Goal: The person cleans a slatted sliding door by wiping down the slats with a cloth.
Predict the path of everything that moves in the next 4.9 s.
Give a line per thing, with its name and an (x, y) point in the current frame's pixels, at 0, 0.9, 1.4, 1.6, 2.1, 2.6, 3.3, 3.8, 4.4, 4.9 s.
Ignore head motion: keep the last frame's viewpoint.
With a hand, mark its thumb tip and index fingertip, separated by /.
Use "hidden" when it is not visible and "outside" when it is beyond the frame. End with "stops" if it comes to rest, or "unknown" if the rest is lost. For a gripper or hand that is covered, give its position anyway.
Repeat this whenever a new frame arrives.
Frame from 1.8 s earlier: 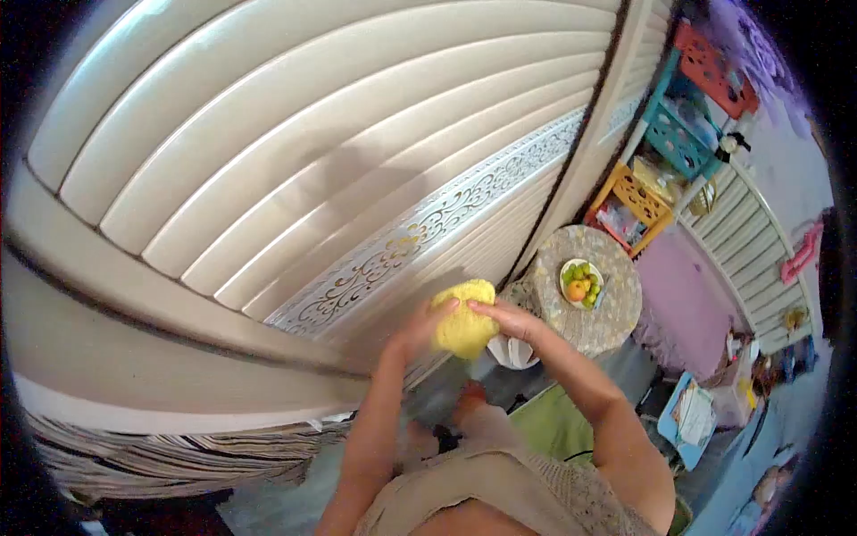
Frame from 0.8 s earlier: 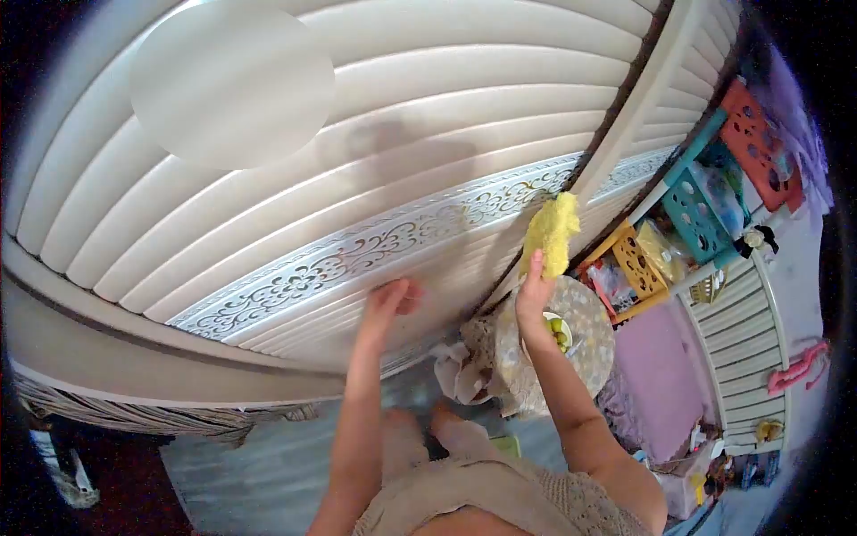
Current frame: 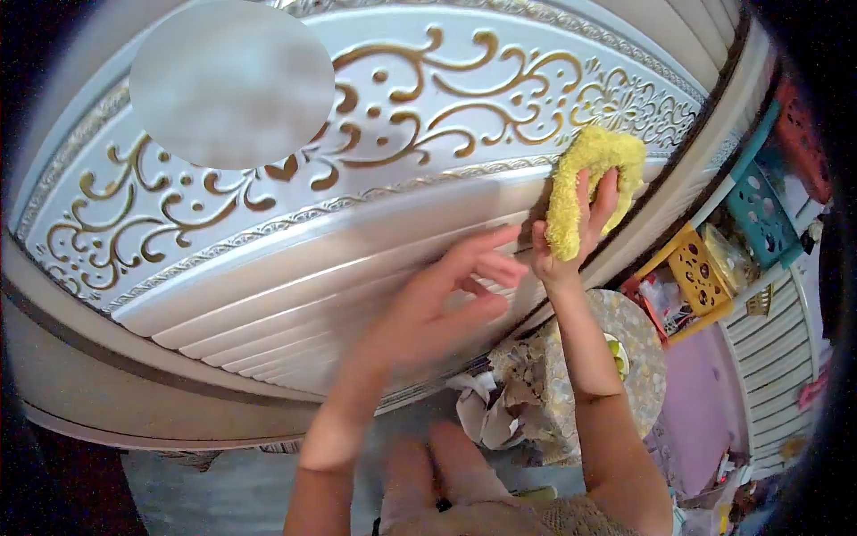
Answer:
yellow cloth: (592, 174) (547, 195) (615, 185) (637, 192) (623, 187) (613, 179) (604, 198) (487, 228) (374, 235) (400, 244)
left hand: (506, 305)/(512, 236) (494, 312)/(500, 252) (461, 264)/(495, 236) (460, 262)/(493, 233) (460, 256)/(496, 228) (459, 258)/(494, 229) (407, 304)/(426, 284) (325, 358)/(329, 344) (261, 386)/(256, 374) (263, 385)/(264, 375)
right hand: (526, 220)/(575, 169) (469, 230)/(547, 191) (557, 210)/(611, 170) (591, 199)/(645, 182) (591, 203)/(648, 187) (569, 202)/(613, 171) (552, 202)/(614, 184) (396, 246)/(494, 207) (333, 255)/(341, 232) (354, 246)/(391, 213)

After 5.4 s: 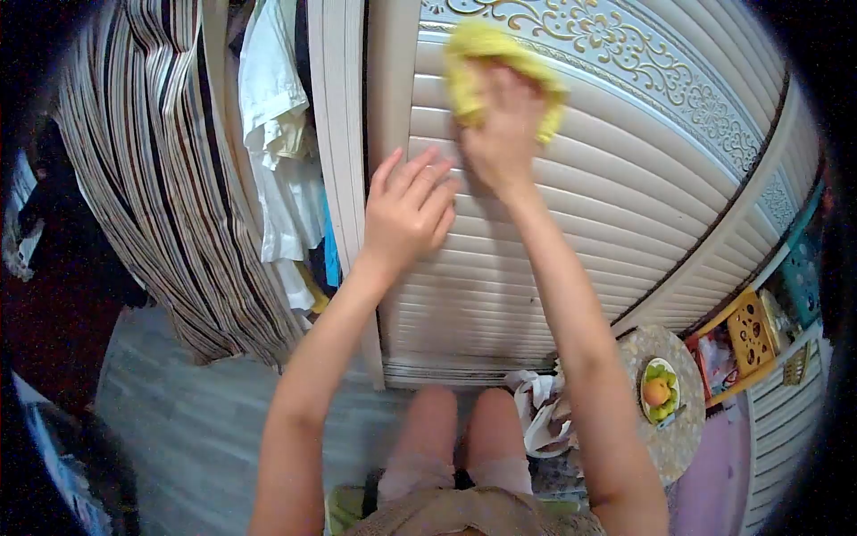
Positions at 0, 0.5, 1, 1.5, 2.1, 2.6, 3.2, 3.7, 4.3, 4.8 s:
yellow cloth: (498, 70) (410, 80) (344, 108) (334, 127) (365, 202) (352, 229) (359, 261) (385, 283) (364, 252) (368, 249)
left hand: (442, 200)/(453, 186) (380, 192)/(374, 159) (373, 201)/(330, 164) (371, 215)/(320, 187) (327, 291)/(337, 267) (323, 294)/(326, 278) (307, 274)/(314, 257) (335, 225)/(333, 226) (320, 231)/(323, 226) (320, 243)/(322, 231)
right hand: (463, 111)/(475, 63) (377, 129)/(384, 78) (327, 124)/(326, 48) (326, 38)/outside (349, 246)/(334, 205) (326, 281)/(314, 243) (345, 300)/(329, 278) (364, 317)/(365, 313) (352, 294)/(348, 282) (350, 291)/(348, 281)

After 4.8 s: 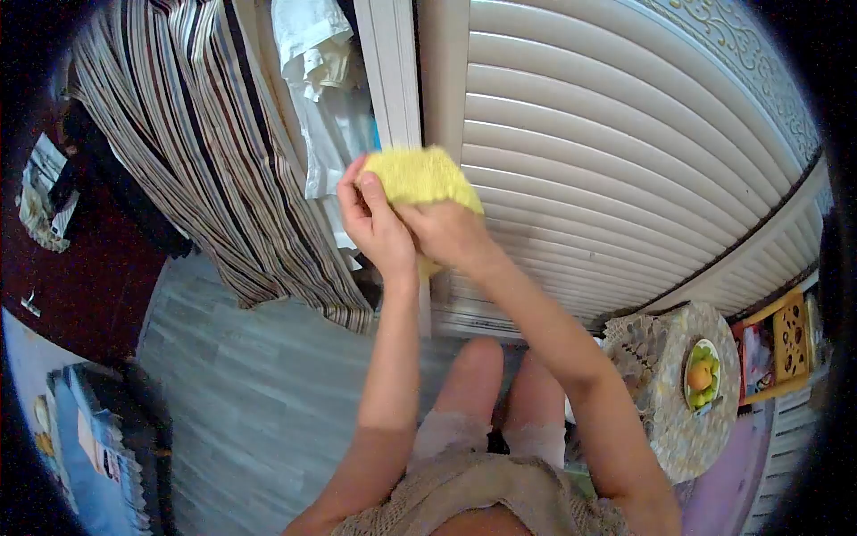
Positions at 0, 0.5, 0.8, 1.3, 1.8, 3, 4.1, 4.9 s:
yellow cloth: (422, 184) (413, 186) (377, 50) (446, 102) (478, 62) (575, 16) (710, 106) (736, 164)
left hand: (368, 174)/(371, 162) (365, 201)/(375, 181) (365, 201)/(389, 174) (406, 180)/(374, 155) (446, 81)/(401, 21) (416, 86)/(397, 32) (429, 77)/(411, 29) (464, 77)/(418, 30)
right hand: (401, 228)/(399, 217) (406, 228)/(379, 203) (362, 31)/outside (423, 131)/(455, 49) (452, 105)/(437, 68) (542, 34)/outside (680, 93)/(727, 77) (730, 151)/(765, 152)

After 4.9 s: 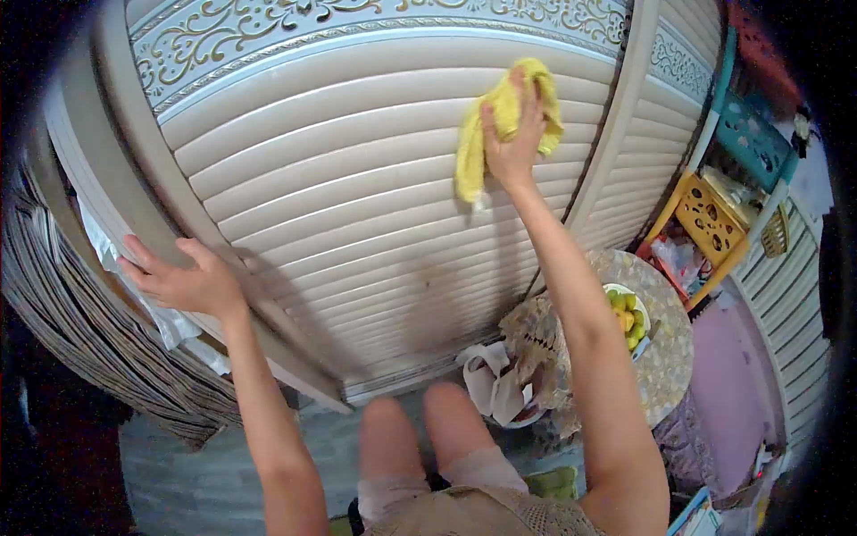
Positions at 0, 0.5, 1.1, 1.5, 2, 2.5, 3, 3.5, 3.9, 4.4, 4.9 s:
yellow cloth: (503, 114) (564, 127) (428, 166) (356, 173) (364, 166) (284, 187) (258, 196) (270, 194) (275, 190) (242, 185) (208, 198)
cream slatted sliding door: (395, 161) (395, 161) (395, 161) (395, 161) (395, 161) (395, 161) (395, 161) (395, 161) (398, 172) (411, 173) (418, 164)
left hand: (176, 239)/(125, 237) (376, 231)/(349, 192) (377, 239)/(354, 208) (371, 247)/(355, 219) (342, 247)/(338, 220) (301, 241)/(284, 220) (271, 243)/(244, 224) (239, 234)/(190, 233) (232, 231)/(181, 230) (228, 225)/(192, 222) (234, 220)/(210, 215)
right hand: (490, 105)/(535, 75) (556, 100)/(588, 96) (416, 199)/(404, 156) (339, 214)/(328, 174) (352, 203)/(336, 161) (292, 233)/(262, 202) (280, 232)/(238, 210) (278, 232)/(248, 208) (289, 218)/(254, 194) (243, 231)/(215, 196) (223, 229)/(186, 205)

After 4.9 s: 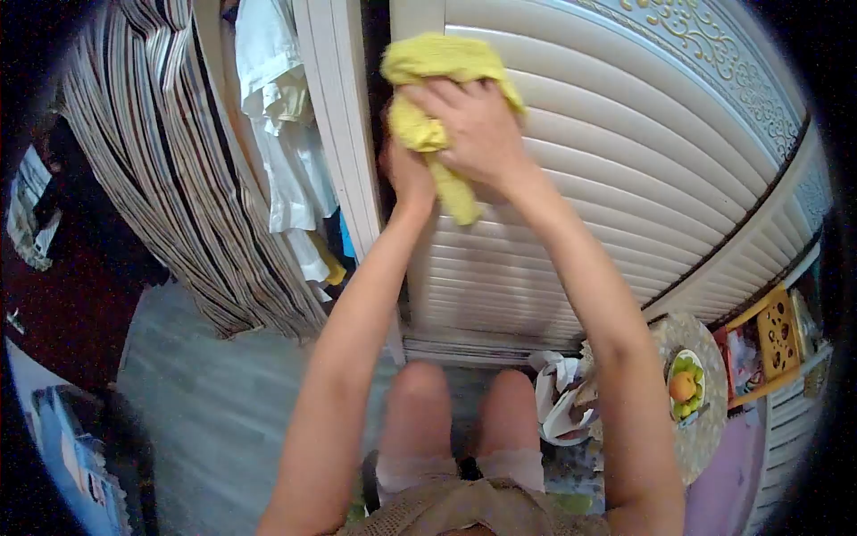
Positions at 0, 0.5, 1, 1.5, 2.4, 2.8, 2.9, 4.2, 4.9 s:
yellow cloth: (439, 91) (426, 74) (425, 63) (480, 159) (416, 41) (441, 75) (455, 129) (452, 61) (613, 175)
left hand: (424, 130)/(395, 112) (408, 122)/(406, 108) (421, 123)/(419, 107) (389, 116)/(410, 105) (383, 123)/(397, 106) (381, 133)/(385, 115) (383, 126)/(423, 116) (374, 125)/(390, 105) (447, 119)/(414, 105)
right hand: (435, 132)/(410, 84) (421, 90)/(397, 49) (416, 67)/(393, 20) (476, 193)/(450, 163) (412, 41)/outside (420, 123)/(409, 71) (440, 174)/(424, 131) (424, 104)/(425, 36) (582, 180)/(605, 145)

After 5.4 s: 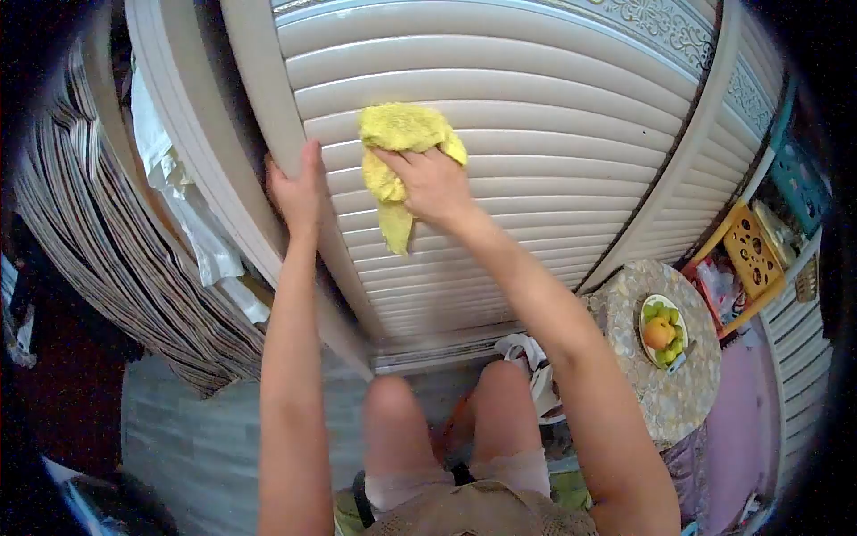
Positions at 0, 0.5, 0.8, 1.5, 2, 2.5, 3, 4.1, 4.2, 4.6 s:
yellow cloth: (406, 147) (480, 134) (490, 136) (589, 150) (544, 147) (622, 154) (649, 154) (594, 151) (597, 158) (635, 173)
left hand: (314, 141)/(295, 142) (310, 143)/(290, 142) (311, 142)/(292, 142) (307, 146)/(290, 143) (306, 143)/(287, 141) (296, 146)/(280, 149) (358, 144)/(302, 132) (402, 160)/(364, 132) unknown
right hand: (395, 193)/(379, 150) (445, 165)/(453, 123) (456, 158)/(463, 113) (563, 144)/(594, 113) (529, 177)/(531, 137) (590, 159)/(615, 128) (618, 150)/(650, 131) (569, 172)/(591, 130) (573, 175)/(595, 131) (622, 146)/(655, 148)

